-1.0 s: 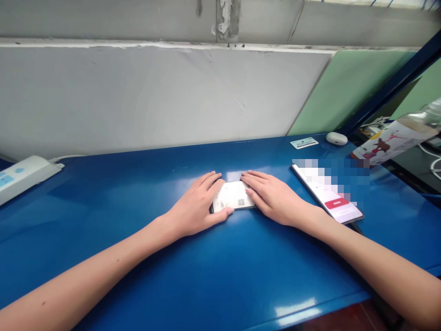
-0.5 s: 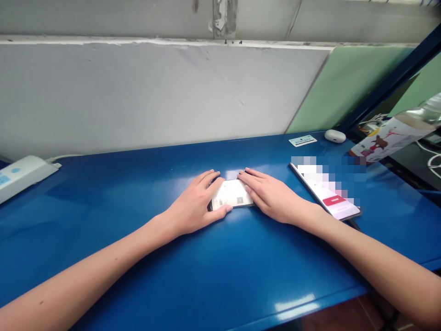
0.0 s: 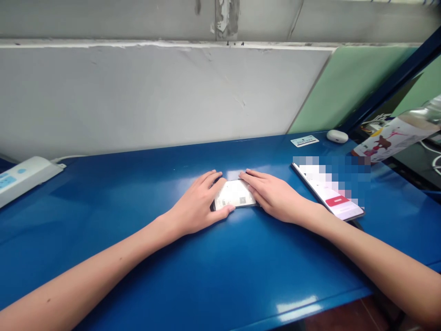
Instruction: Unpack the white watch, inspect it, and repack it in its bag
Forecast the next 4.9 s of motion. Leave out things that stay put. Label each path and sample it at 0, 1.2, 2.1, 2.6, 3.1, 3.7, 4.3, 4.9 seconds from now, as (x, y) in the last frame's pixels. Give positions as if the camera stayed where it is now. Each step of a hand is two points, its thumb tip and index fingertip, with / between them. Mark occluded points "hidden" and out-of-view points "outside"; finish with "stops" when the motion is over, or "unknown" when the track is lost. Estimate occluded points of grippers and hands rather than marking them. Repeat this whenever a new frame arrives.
right hand: (251, 189)/(239, 176) (257, 183)/(241, 177) (252, 189)/(244, 185) (248, 195)/(242, 191) (255, 189)/(249, 185) (249, 196)/(242, 183) (256, 187)/(255, 179) (253, 190)/(258, 186)

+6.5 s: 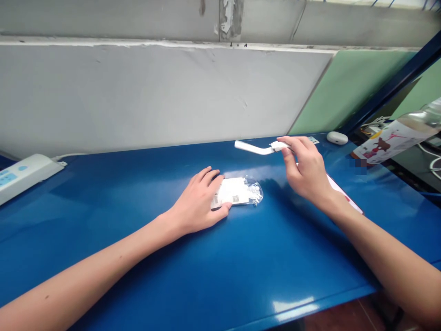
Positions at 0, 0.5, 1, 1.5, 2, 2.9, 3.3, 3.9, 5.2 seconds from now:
white wristwatch: (277, 147) (254, 171) (236, 139) (228, 166) (228, 166) (228, 164) (228, 163) (230, 165) (230, 158)
left hand: (229, 204)/(225, 177) (228, 190)/(231, 164) (238, 180)/(254, 192) (239, 184)/(255, 192) (238, 184)/(250, 192) (239, 182)/(249, 192) (239, 180)/(245, 189) (242, 185)/(254, 190) (241, 179)/(245, 169)
right hand: (284, 150)/(273, 141) (256, 175)/(254, 163) (228, 124)/(235, 152) (224, 143)/(206, 153) (222, 137)/(206, 153) (227, 135)/(208, 151) (231, 139)/(210, 144) (222, 140)/(207, 155) (221, 143)/(221, 152)

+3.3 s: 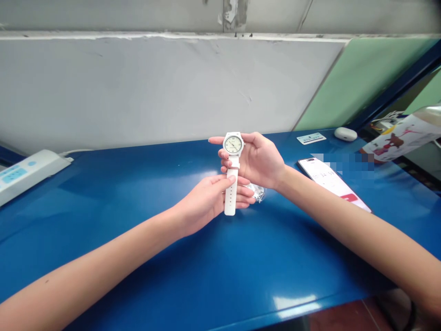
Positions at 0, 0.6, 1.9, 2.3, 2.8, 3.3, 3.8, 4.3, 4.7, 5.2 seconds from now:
white wristwatch: (233, 158) (235, 160) (235, 153) (234, 163) (239, 169) (232, 165) (236, 166) (234, 166) (236, 160) (235, 171)
left hand: (244, 175)/(250, 185) (247, 180)/(259, 186) (247, 174)/(251, 164) (252, 180)/(256, 184) (258, 193)/(259, 192) (247, 179)/(251, 183) (255, 185)/(259, 190) (251, 182)/(256, 188) (249, 175)/(253, 180) (225, 176)/(234, 164)
right hand: (236, 134)/(214, 139) (227, 134)/(212, 150) (226, 136)/(226, 146) (226, 137)/(212, 148) (237, 120)/(214, 139) (239, 114)/(216, 136) (235, 118)/(210, 144) (233, 121)/(212, 146) (236, 117)/(218, 140) (240, 165)/(236, 165)

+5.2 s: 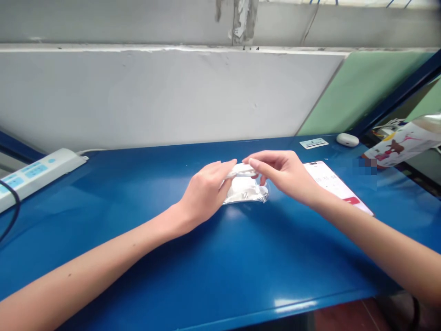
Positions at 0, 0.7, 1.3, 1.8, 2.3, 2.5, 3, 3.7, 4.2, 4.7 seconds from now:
white wristwatch: (241, 171) (268, 170) (269, 175) (259, 183) (258, 184) (258, 184) hidden hidden hidden hidden
left hand: (231, 176)/(240, 165) (242, 200)/(242, 178) (242, 193)/(243, 179) (242, 194)/(242, 180) (241, 194)/(242, 180) (241, 195)/(242, 180) (241, 195)/(243, 180) (242, 200)/(241, 177) stops
right hand: (246, 165)/(242, 165) (274, 166)/(271, 164) (275, 171)/(273, 170) (261, 185)/(255, 182) (259, 190)/(251, 185) (257, 189)/(251, 187) (261, 192)/(252, 189) (267, 180)/(257, 174) (265, 180)/(262, 182) (261, 184)/(257, 175)

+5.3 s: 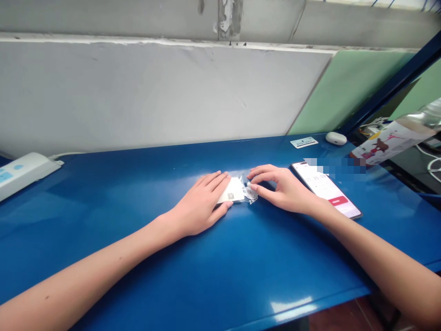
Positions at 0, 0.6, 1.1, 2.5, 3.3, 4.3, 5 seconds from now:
left hand: (232, 203)/(232, 180) (231, 204)/(232, 180) (231, 204)/(233, 181) (231, 203)/(235, 184) (232, 204)/(235, 182) (230, 205)/(237, 182) (232, 204)/(228, 167)
right hand: (252, 187)/(249, 189) (247, 200)/(239, 191) (248, 201)/(232, 187) (247, 201)/(239, 197) (246, 193)/(238, 192) (256, 182)/(248, 181) (253, 170)/(250, 174)

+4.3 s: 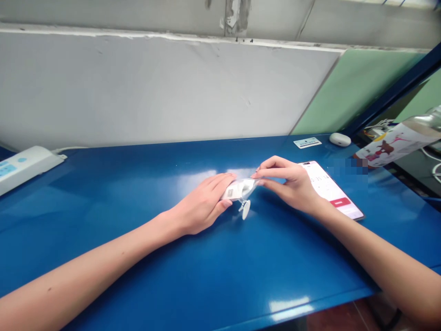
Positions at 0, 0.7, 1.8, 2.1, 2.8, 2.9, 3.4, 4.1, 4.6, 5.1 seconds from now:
white wristwatch: (246, 188) (247, 185) (245, 197) (245, 197) (245, 197) (245, 197) (243, 192) (242, 191) stops
clear plastic bag with white card: (238, 189) (246, 189) (246, 199) (246, 199) (246, 199) (246, 199) (243, 195) (242, 194) (242, 192) (237, 191)
left hand: (232, 203)/(240, 180) (234, 202)/(231, 165) (232, 201)/(236, 186) (227, 195)/(232, 187) (228, 194)/(230, 181) (232, 200)/(234, 179) (237, 215)/(233, 177) (240, 217)/(230, 172) (238, 212)/(228, 173) (224, 191)/(231, 177)
right hand: (259, 180)/(251, 179) (257, 168)/(253, 172) (251, 192)/(243, 182) (250, 193)/(243, 183) (251, 194)/(244, 181) (250, 198)/(243, 181) (254, 214)/(247, 172) (255, 214)/(248, 169) (254, 209)/(247, 169) (254, 195)/(262, 194)

